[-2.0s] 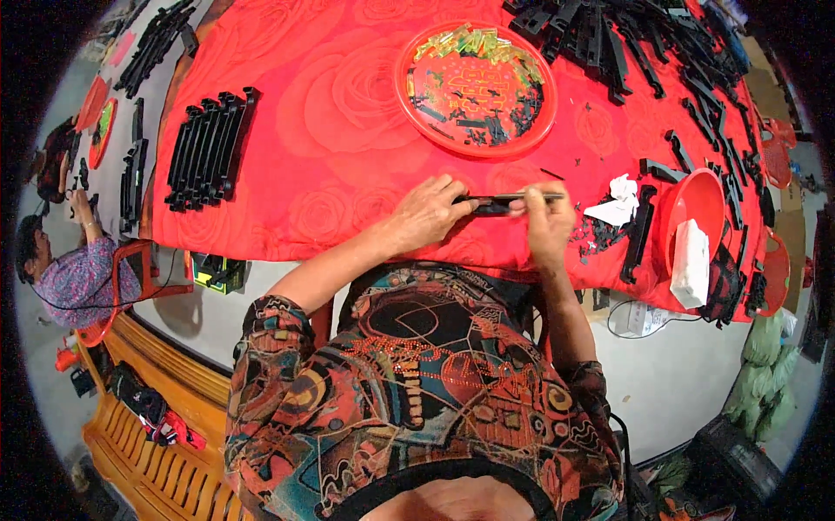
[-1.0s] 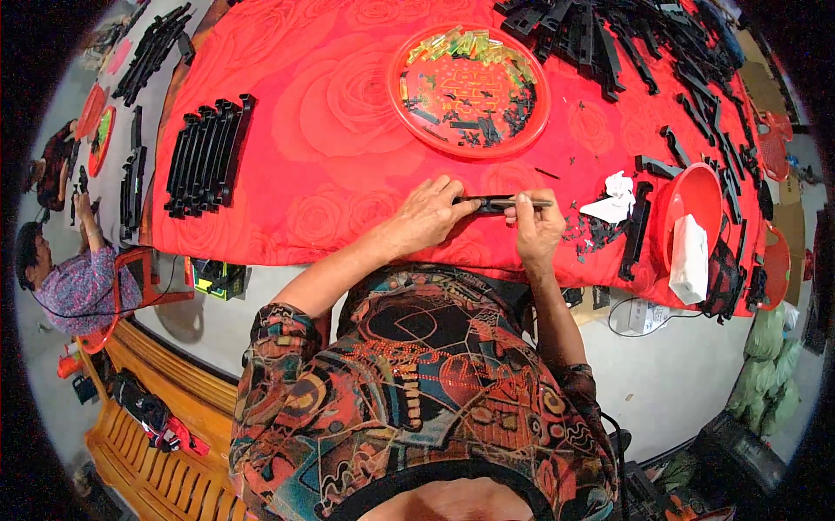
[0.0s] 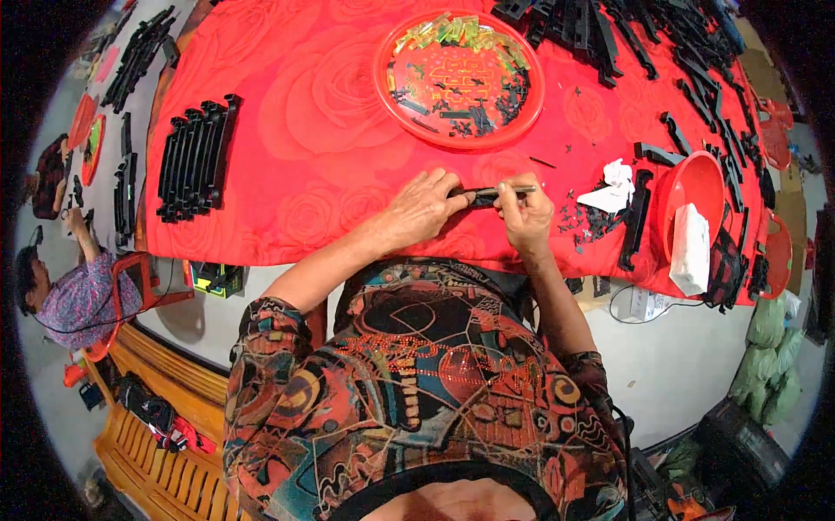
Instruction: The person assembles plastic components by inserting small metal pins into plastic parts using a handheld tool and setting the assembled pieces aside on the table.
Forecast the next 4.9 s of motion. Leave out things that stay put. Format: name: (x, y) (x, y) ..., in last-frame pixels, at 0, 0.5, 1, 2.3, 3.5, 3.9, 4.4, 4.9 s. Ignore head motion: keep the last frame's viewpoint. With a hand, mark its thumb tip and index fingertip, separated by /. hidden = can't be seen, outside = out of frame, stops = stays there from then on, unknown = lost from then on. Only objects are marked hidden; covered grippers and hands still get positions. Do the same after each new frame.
slim metal hand tool: (506, 190) hidden hidden hidden (519, 209) (483, 186) (485, 188) (497, 186)
long black plastic housing: (475, 199) (501, 212) (502, 223) (471, 226) (444, 192) stops
left hand: (452, 211)/(468, 198) (464, 230)/(478, 205) (475, 231)/(476, 211) (447, 238)/(447, 229) (443, 190)/(439, 183) stops
right hand: (503, 186)/(504, 189) (542, 212)/(541, 206) (507, 216)/(514, 208) (469, 224)/(476, 208) (503, 206)/(504, 201) (478, 185)/(481, 183) (477, 186)/(480, 186) (489, 183)/(490, 182)

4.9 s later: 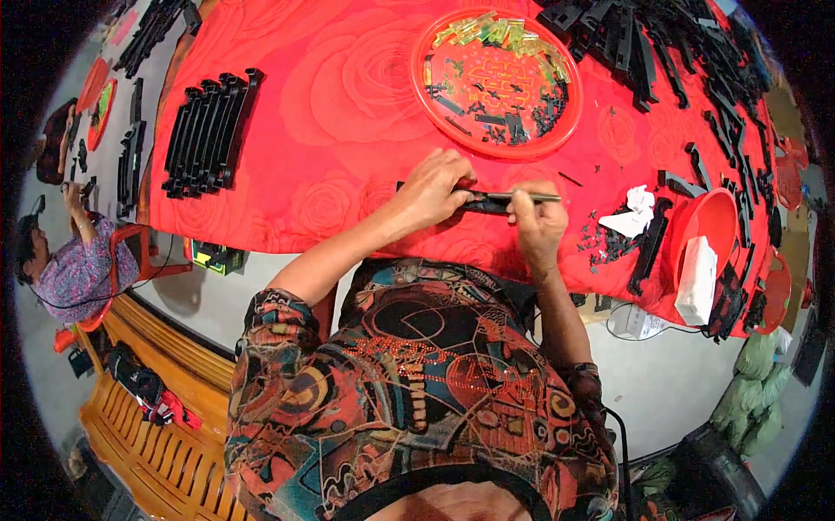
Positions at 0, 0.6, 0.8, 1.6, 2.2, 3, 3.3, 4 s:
slim metal hand tool: (524, 197) (499, 202) (487, 198) (490, 197) (599, 185) (520, 255) (538, 248) (546, 210)
long black plastic housing: (467, 201) (468, 198) (469, 199) (470, 199) (488, 202) stops
small thin black strip: (570, 178) (570, 178) (570, 178) (570, 178) (570, 178) (503, 235) (496, 248) (492, 210)
left hand: (465, 196)/(465, 183) (443, 208)/(456, 196) (445, 208)/(456, 197) (446, 209)/(459, 196) (459, 210)/(473, 200) (494, 219)/(489, 237) (483, 243)/(473, 251) (459, 214)/(458, 201)
right hand: (517, 192)/(518, 192) (497, 198)/(500, 196) (484, 196)/(486, 196) (489, 194)/(493, 195) (593, 186)/(597, 177) (520, 244)/(518, 234) (510, 251)/(517, 243) (521, 208)/(525, 217)

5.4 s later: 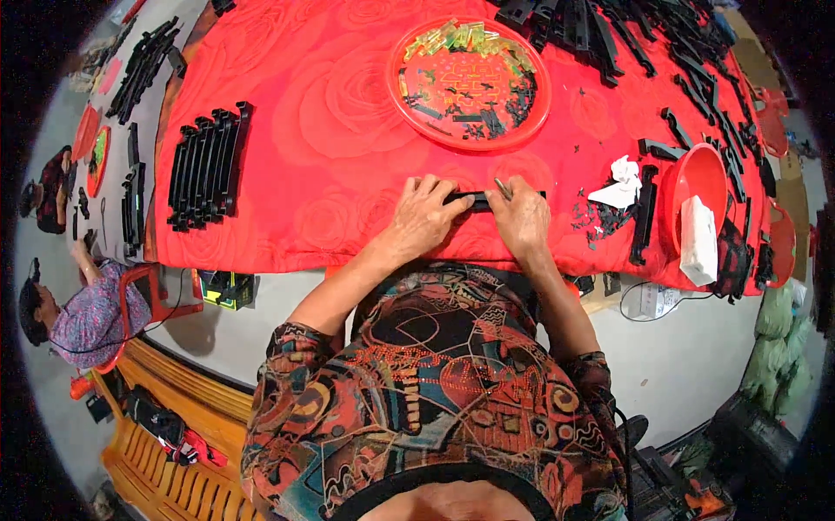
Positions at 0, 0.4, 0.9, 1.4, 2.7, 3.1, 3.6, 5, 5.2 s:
slim metal hand tool: (504, 190) (504, 192) (568, 194) (525, 195) (517, 193) (530, 196) (506, 209) (515, 188) (514, 208)
long black plastic housing: (478, 201) (481, 200) (479, 200) (481, 199) (478, 200) (470, 205) (253, 151) (450, 211) (463, 211)
left hand: (452, 212)/(469, 199) (454, 211)/(470, 200) (465, 210)/(468, 203) (471, 209)/(480, 197) (471, 211)/(478, 202) (467, 217)/(473, 205) (260, 168)/(255, 150) (440, 226)/(448, 210) (462, 224)/(468, 212)
right hand: (490, 191)/(507, 196) (491, 194)/(509, 198) (570, 184)/(556, 188) (515, 196)/(519, 192) (511, 192)/(517, 192) (524, 191)/(529, 191) (495, 206)/(502, 209) (517, 185)/(514, 176) (510, 211)/(515, 200)

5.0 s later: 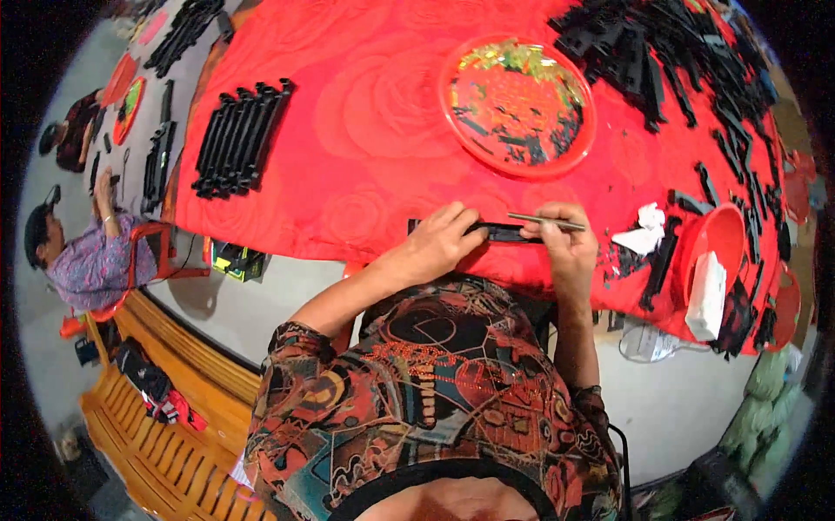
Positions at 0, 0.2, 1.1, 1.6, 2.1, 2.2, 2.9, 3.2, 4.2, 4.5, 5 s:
slim metal hand tool: (547, 221) (542, 239) (535, 238) (535, 239) (533, 235) (535, 232) (641, 151) (658, 133) hidden hidden hidden
long black plastic housing: (480, 232) (491, 233) (493, 236) (492, 235) (492, 235) (494, 234) (292, 128) (280, 126) stops
bunch of black plastic housings: (624, 59) (624, 59) (624, 59) (624, 59) (624, 59) (624, 59) (624, 59) (624, 59) (623, 70) (644, 101) (642, 107)
left hand: (467, 243)/(478, 230) (488, 245)/(496, 234) (488, 245)/(498, 235) (487, 246)/(497, 235) (488, 246)/(497, 236) (489, 245)/(498, 235) (288, 147)/(285, 132) (282, 144)/(276, 130) (609, 65)/(585, 46) (631, 125)/(612, 96) (614, 203)/(614, 175)
right hand: (549, 219)/(548, 210) (537, 241)/(544, 231) (531, 235)/(539, 235) (531, 237)/(538, 237) (531, 230)/(536, 232) (530, 228)/(536, 229) (637, 149)/(638, 149) (660, 136)/(665, 138) (655, 91)/(654, 103) (672, 124)/(677, 134) (687, 147)/(690, 160)

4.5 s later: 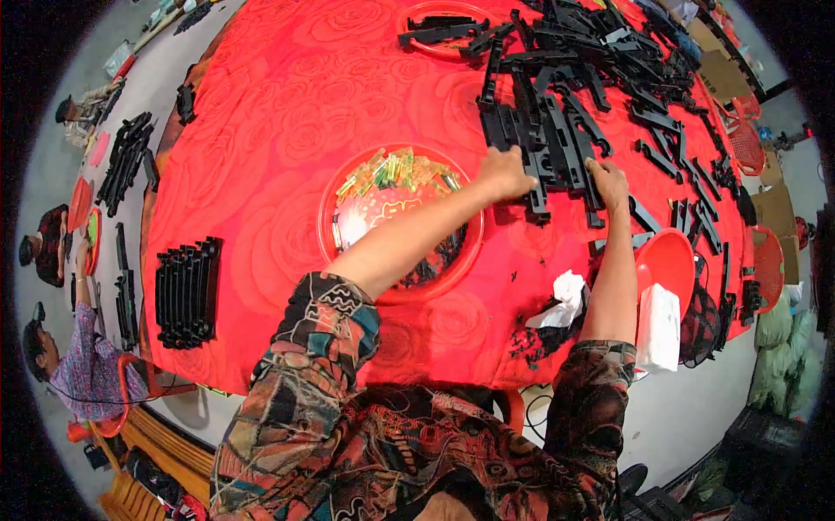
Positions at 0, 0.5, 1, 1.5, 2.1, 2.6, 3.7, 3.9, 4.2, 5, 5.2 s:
slim metal hand tool: hidden hidden hidden (507, 344) hidden hidden hidden hidden hidden (448, 171) (449, 176)
long black plastic housing: hidden (609, 180) (424, 325) (424, 331) (424, 366) (418, 327) (400, 328) stops
bunch of black plastic housings: (545, 150) (536, 164) stops
left hand: (534, 185)/(510, 157) (520, 287)/(516, 256) (364, 344)/(357, 332) (388, 337)/(385, 319) (424, 394)/(419, 375) (415, 347)/(429, 331) (500, 388)/(494, 399) (503, 387)/(487, 396) (469, 398)/(452, 394) (385, 343)/(381, 322) (382, 344)/(376, 321)
right hand: (585, 159)/(595, 165) (603, 183)/(612, 192) (440, 337)/(438, 332) (505, 340)/(501, 328) (570, 479)/(554, 459) outside outside outside outside (455, 180)/(457, 164) (454, 181)/(456, 162)

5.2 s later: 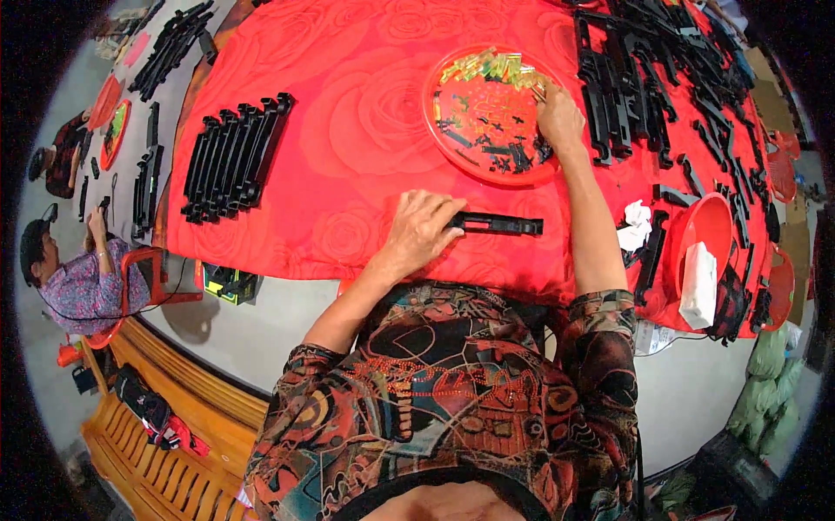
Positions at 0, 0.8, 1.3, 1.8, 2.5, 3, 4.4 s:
slim metal hand tool: (539, 94) (500, 247) (491, 227) (490, 228) (480, 238) (536, 233) (493, 222)
small yellow cylindrical pin: hidden (468, 244) (474, 226) (474, 227) (478, 227) (481, 226) hidden
left hand: (458, 233)/(459, 204) (467, 254)/(469, 242) (461, 243)/(461, 225) (462, 243)/(459, 225) (461, 237)/(463, 226) stops
right hand: (544, 99)/(546, 84) (486, 251)/(488, 242) (494, 229)/(494, 224) (495, 231)/(492, 223) (486, 243)/(483, 228) (521, 232)/(522, 222) (485, 223)/(488, 220)

